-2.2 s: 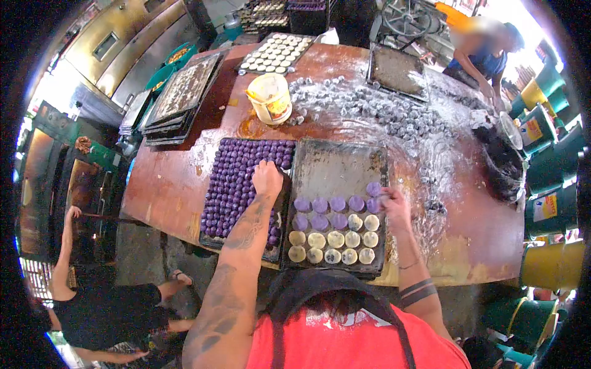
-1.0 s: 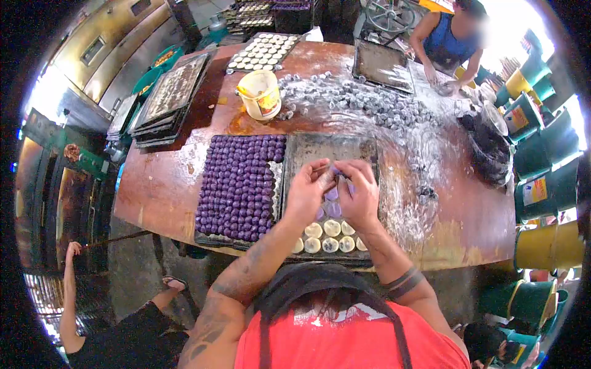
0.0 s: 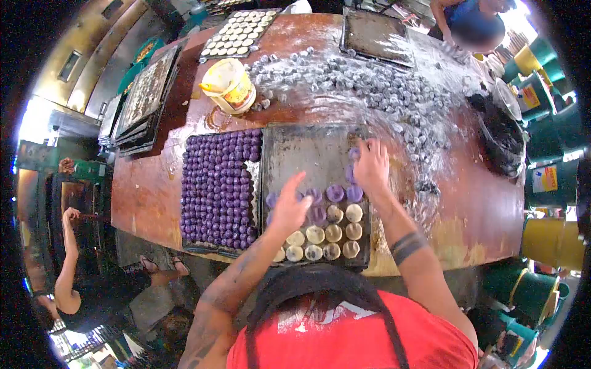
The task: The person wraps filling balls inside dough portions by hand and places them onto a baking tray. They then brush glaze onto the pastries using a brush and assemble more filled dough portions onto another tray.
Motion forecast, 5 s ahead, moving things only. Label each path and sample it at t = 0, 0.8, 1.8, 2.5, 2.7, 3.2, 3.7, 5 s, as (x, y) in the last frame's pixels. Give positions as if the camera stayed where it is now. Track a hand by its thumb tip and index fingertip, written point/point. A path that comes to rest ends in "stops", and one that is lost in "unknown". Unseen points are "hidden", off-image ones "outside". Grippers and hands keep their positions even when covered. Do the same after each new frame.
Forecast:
purple dough portion: hidden (276, 163) (303, 195) (331, 169) (353, 138) stops
purple dough portion: hidden hidden hidden hidden hidden hidden (248, 167) (298, 218)
floured filling ball: hidden (349, 177) (309, 199) hidden hidden hidden hidden hidden
floured filling ball: hidden hidden hidden hidden hidden (418, 140) hidden (315, 211)
left hand: (305, 198)/(304, 175) (276, 167)/(276, 160) (298, 190)/(299, 177) (325, 188)/(321, 165) (326, 190)/(320, 162) (279, 204)/(280, 200) (256, 171)/(255, 168) (304, 218)/(309, 205)
right hand: (358, 158)/(360, 145) (349, 186)/(349, 173) (304, 204)/(302, 190) (333, 175)/(335, 167) (355, 141)/(357, 130) (410, 152)/(409, 145) (368, 189)/(368, 193) (313, 214)/(309, 206)

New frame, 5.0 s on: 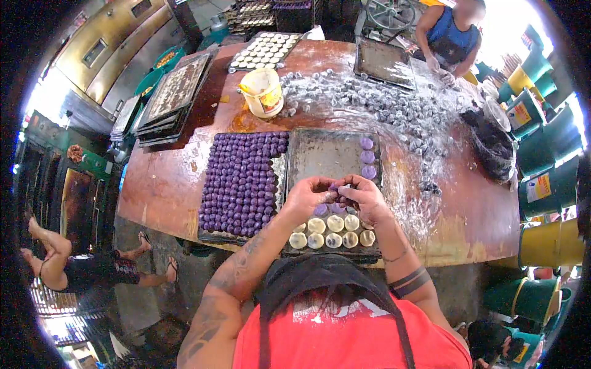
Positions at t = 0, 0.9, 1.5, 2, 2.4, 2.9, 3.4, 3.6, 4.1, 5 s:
purple dough portion: (333, 188) (344, 181) (344, 175) (342, 186) (352, 167) stops
purple dough portion: hidden hidden hidden hidden hidden (270, 168) (329, 184) (323, 188) (344, 169) (336, 176)
floured filling ball: hidden hidden hidden hidden hidden (430, 182) (338, 182) (327, 186) hidden hidden
left hand: (335, 194)/(337, 185) (341, 182)/(341, 173) (347, 178)/(346, 168) (340, 190)/(338, 179) (324, 188)/(318, 170) (271, 171)/(267, 172) (330, 184)/(329, 176) (332, 185)/(334, 179) (337, 174)/(337, 167) (331, 183)/(329, 173)
right hand: (342, 192)/(338, 186) (345, 189)/(347, 182) (351, 188)/(351, 168) (343, 196)/(348, 183) (348, 178)/(351, 161) (430, 182)/(432, 177) (343, 184)/(340, 172) (334, 196)/(331, 176) (354, 169)/(353, 162) (337, 183)/(339, 178)

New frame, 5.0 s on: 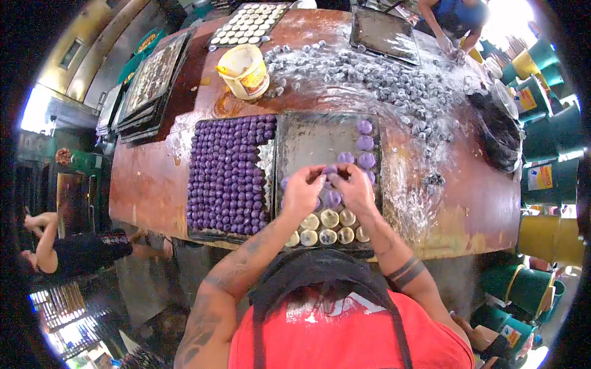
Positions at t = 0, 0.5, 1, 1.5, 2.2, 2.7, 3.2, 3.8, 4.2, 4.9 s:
purple dough portion: (330, 172) (329, 159) stops
purple dough portion: hidden hidden (251, 164) (308, 183) (317, 176) (318, 182) (312, 161) stops
purple dough portion: hidden hidden hidden hidden hidden hidden hidden (279, 166) (330, 188) (327, 172)
floured filling ball: hidden hidden (410, 178) (314, 183) hidden hidden hidden hidden hidden hidden
floured filling ball: hidden hidden hidden hidden hidden hidden hidden (425, 203) (334, 190) hidden
left hand: (324, 178)/(322, 166) (276, 172)/(276, 162) (262, 172)/(256, 166) (307, 181)/(309, 169) (316, 172)/(317, 160) (316, 184)/(319, 177) (253, 178)/(245, 158) (281, 172)/(280, 166) (329, 188)/(331, 177) (324, 173)/(324, 162)
right hand: (331, 178)/(333, 170) (328, 178)/(324, 154) (405, 183)/(406, 175) (317, 189)/(315, 174) (325, 183)/(322, 169) (315, 199)/(317, 177) (305, 176)/(305, 160) (422, 202)/(426, 192) (337, 194)/(334, 184) (334, 182)/(334, 168)

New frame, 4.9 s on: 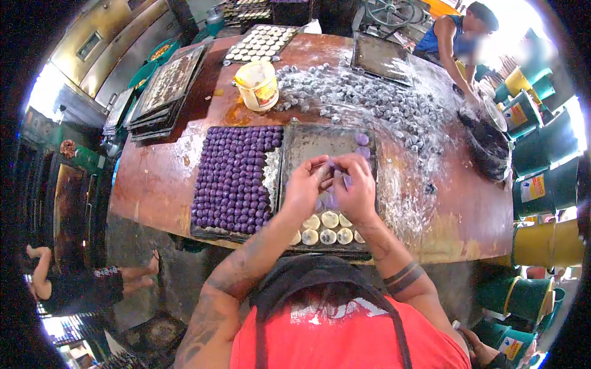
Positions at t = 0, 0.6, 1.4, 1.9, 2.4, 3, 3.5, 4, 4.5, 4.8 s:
purple dough portion: (331, 168) (317, 176) (295, 169) stops
purple dough portion: hidden hidden (257, 185) (320, 180) (330, 184) (348, 173) (345, 165) (337, 165) (346, 154) (346, 153)
floured filling ball: hidden hidden hidden (408, 191) (353, 190) (352, 172) hidden hidden hidden hidden
left hand: (328, 170)/(327, 161) (314, 176)/(314, 172) (260, 190)/(259, 185) (321, 185)/(324, 178) (329, 190)/(327, 180) (341, 177)/(341, 171) (341, 164)/(341, 156) (335, 175)/(330, 160) (266, 170)/(265, 165) (263, 198)/(257, 196)
right hand: (336, 174)/(337, 162) (315, 193)/(320, 177) (370, 154)/(373, 144) (407, 195)/(408, 191) (349, 194)/(352, 183) (348, 178)/(346, 169) (339, 175)/(341, 148) (338, 171)/(340, 166) (341, 167)/(342, 150) (416, 195)/(418, 187)

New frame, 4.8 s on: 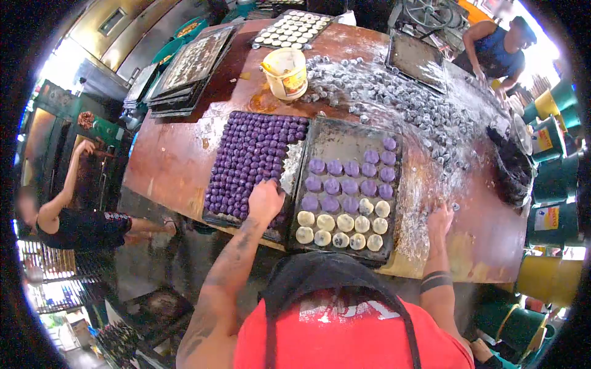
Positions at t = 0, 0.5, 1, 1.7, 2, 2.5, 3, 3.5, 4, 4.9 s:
purple dough portion: (272, 184) (338, 184) (355, 180) (374, 182) (360, 174) (355, 153) stops
purple dough portion: hidden hidden hidden hidden hidden hidden (271, 193) (323, 181) (352, 178) (354, 182)
floured filling ball: (438, 205) (343, 182) (360, 176) hidden hidden hidden hidden hidden hidden hidden
floured filling ball: hidden hidden hidden hidden hidden hidden (446, 217) (328, 182) (355, 176) hidden
left hand: (280, 191)/(274, 189) (340, 188)/(342, 175) (346, 182)/(347, 177) (362, 186)/(366, 183) (351, 184)/(350, 172) (298, 173)/(294, 161) (284, 199)/(275, 197) (324, 178)/(323, 166) (344, 180)/(348, 172) (349, 181)/(351, 177)
right hand: (434, 209)/(438, 201) (346, 190)/(345, 177) (352, 185)/(356, 170) (359, 185)/(368, 173) (356, 178)/(361, 171) (350, 162)/(355, 145) (442, 220)/(447, 214) (338, 188)/(338, 174) (351, 184)/(351, 176) (342, 189)/(351, 173)

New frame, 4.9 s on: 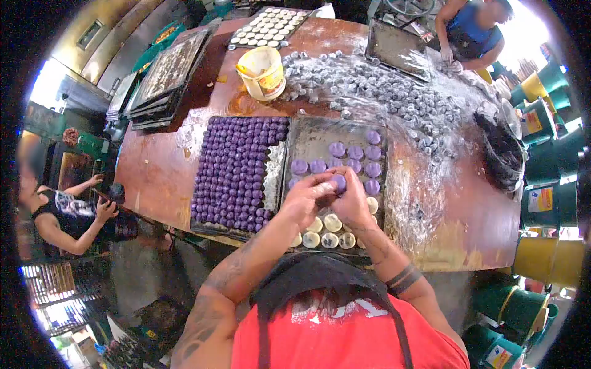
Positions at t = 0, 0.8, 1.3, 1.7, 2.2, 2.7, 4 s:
purple dough portion: (337, 183) (319, 149) stops
purple dough portion: hidden (257, 199) (319, 183) (338, 187) (335, 172) (337, 180) (299, 149)
floured filling ball: hidden hidden (387, 195) (345, 187) (339, 176) hidden hidden
left hand: (332, 182)/(334, 178) (267, 211)/(264, 207) (319, 189)/(321, 176) (335, 191)/(336, 181) (333, 183)/(330, 170) (335, 188)/(340, 177) (254, 207)/(248, 195)
right hand: (326, 191)/(334, 174) (327, 158)/(334, 142) (380, 198)/(385, 189) (348, 196)/(349, 176) (341, 176)/(344, 161) (324, 185)/(328, 170) (382, 118)/(382, 111)

